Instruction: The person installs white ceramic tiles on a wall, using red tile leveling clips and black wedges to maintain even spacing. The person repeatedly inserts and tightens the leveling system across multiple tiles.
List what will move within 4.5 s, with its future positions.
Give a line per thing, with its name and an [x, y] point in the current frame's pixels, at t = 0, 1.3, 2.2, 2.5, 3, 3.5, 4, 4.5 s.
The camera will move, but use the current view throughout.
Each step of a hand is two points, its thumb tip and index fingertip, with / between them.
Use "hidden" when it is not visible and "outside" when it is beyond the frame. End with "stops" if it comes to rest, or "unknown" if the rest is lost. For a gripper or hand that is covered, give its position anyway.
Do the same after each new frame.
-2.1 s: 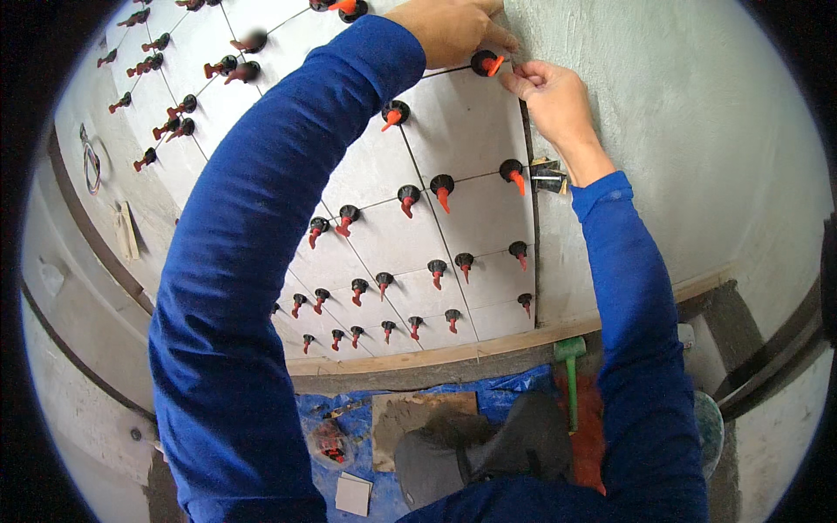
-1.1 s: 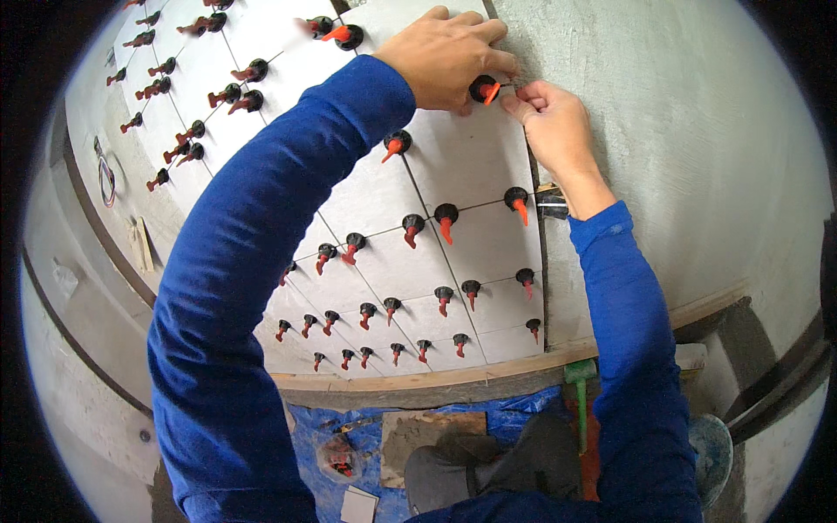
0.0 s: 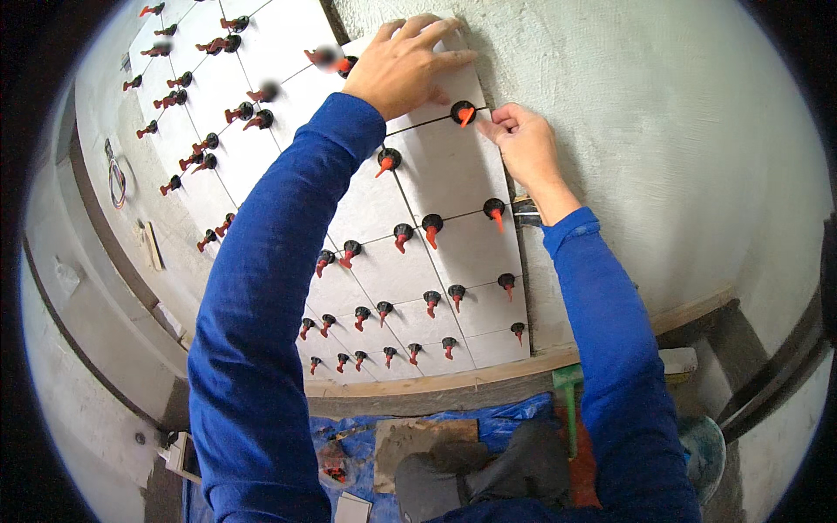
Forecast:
left hand: [442, 86]/[474, 50] [400, 177]/[391, 168] [413, 196]/[390, 201] stops
right hand: [477, 123]/[491, 122] [483, 124]/[496, 120] [489, 125]/[502, 121] [490, 124]/[502, 123] [488, 128]/[500, 127] [485, 127]/[500, 126] [451, 48]/[447, 28] [383, 60]/[367, 28]

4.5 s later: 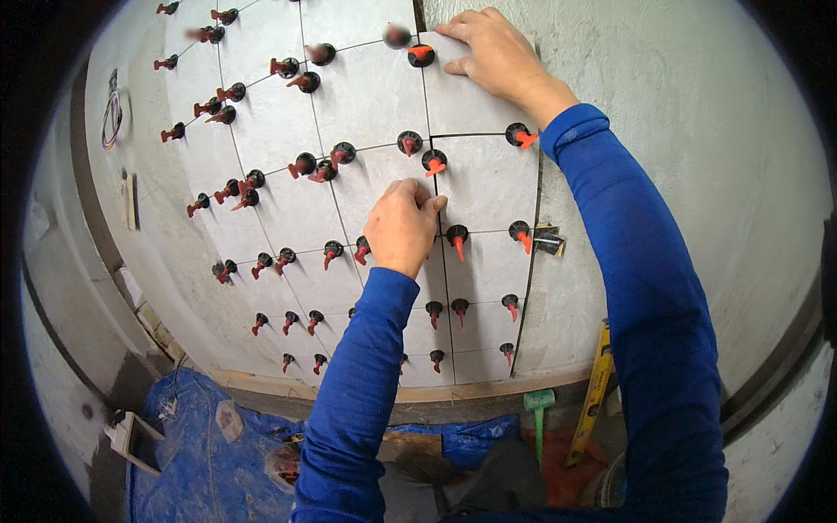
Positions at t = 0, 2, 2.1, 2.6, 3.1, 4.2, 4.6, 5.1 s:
small white tile spacer: hidden [533, 116] [534, 133] [532, 138] stops
left hand: [439, 202]/[420, 205] [437, 206]/[418, 209] [436, 208]/[418, 211] [438, 203]/[419, 205] [498, 102]/[509, 55] [504, 101]/[530, 48] [504, 114]/[526, 44] [506, 110]/[534, 43]
right hand: [448, 60]/[441, 24] [536, 117]/[542, 116] [534, 132]/[542, 131] [529, 142]/[535, 139] stops

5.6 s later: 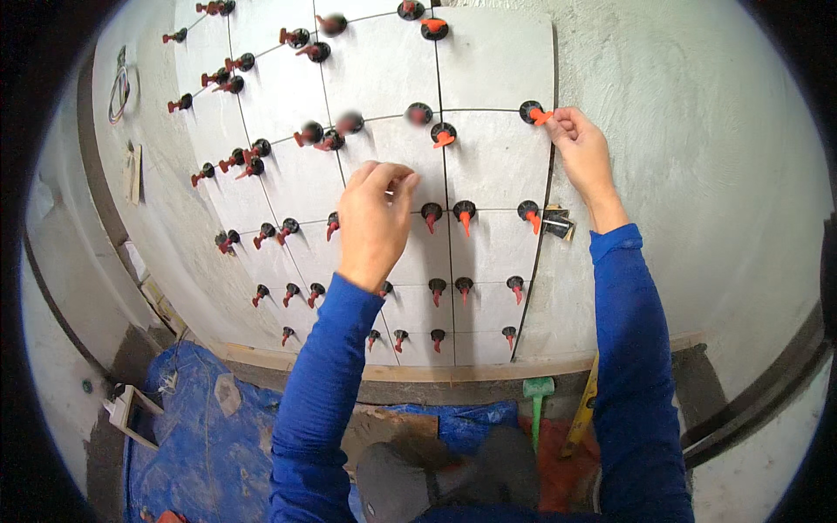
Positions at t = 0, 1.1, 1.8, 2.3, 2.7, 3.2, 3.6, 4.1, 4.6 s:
left hand: [416, 177]/[407, 179] [449, 173]/[413, 167] [451, 174]/[419, 168] [448, 180]/[410, 166] [450, 179]/[412, 164] [440, 176]/[416, 150] [390, 410]/[393, 413] [379, 447]/[380, 449] [380, 446]/[382, 447]
right hand: [545, 121]/[550, 121] [539, 119]/[547, 119] [544, 120]/[550, 120] [533, 133]/[548, 129] [545, 138]/[553, 130] [553, 128]/[558, 133] [544, 127]/[557, 125] [544, 129]/[557, 125] [577, 152]/[593, 147]

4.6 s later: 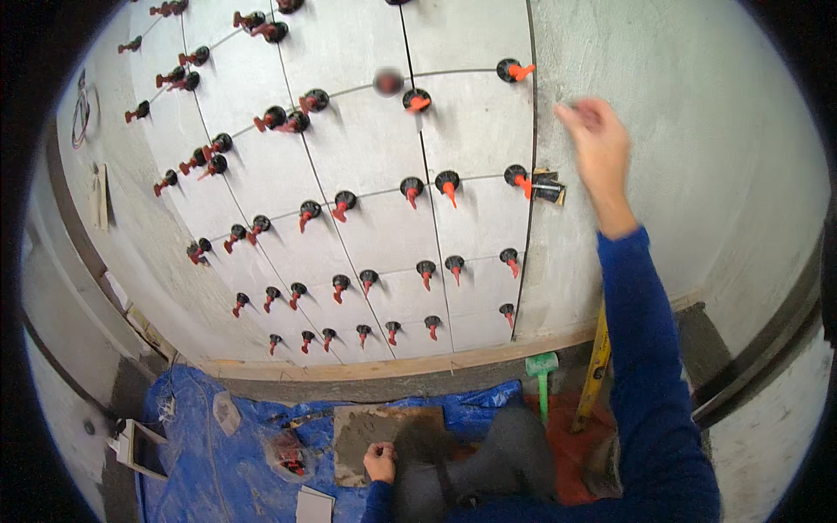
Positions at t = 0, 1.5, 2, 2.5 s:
right hand: [560, 111]/[575, 106] [588, 437]/[589, 438] [636, 439]/[641, 441] [627, 427]/[637, 421]

